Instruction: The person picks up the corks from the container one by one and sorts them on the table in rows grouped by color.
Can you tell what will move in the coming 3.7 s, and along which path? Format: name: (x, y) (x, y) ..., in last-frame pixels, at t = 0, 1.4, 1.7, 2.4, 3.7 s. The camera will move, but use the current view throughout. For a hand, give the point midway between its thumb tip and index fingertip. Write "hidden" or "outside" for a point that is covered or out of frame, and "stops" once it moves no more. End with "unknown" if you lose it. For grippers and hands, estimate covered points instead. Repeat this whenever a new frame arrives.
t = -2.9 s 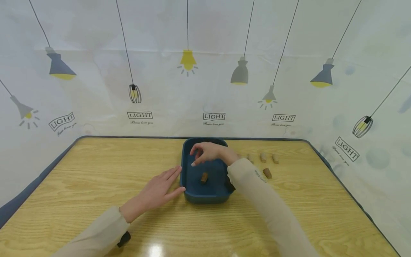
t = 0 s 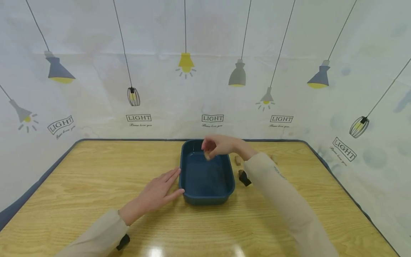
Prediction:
dark brown cork: (207, 155) (257, 162) (268, 166) (280, 171) (280, 173)
right hand: (206, 153) (254, 159) (264, 162) (274, 166) (275, 167)

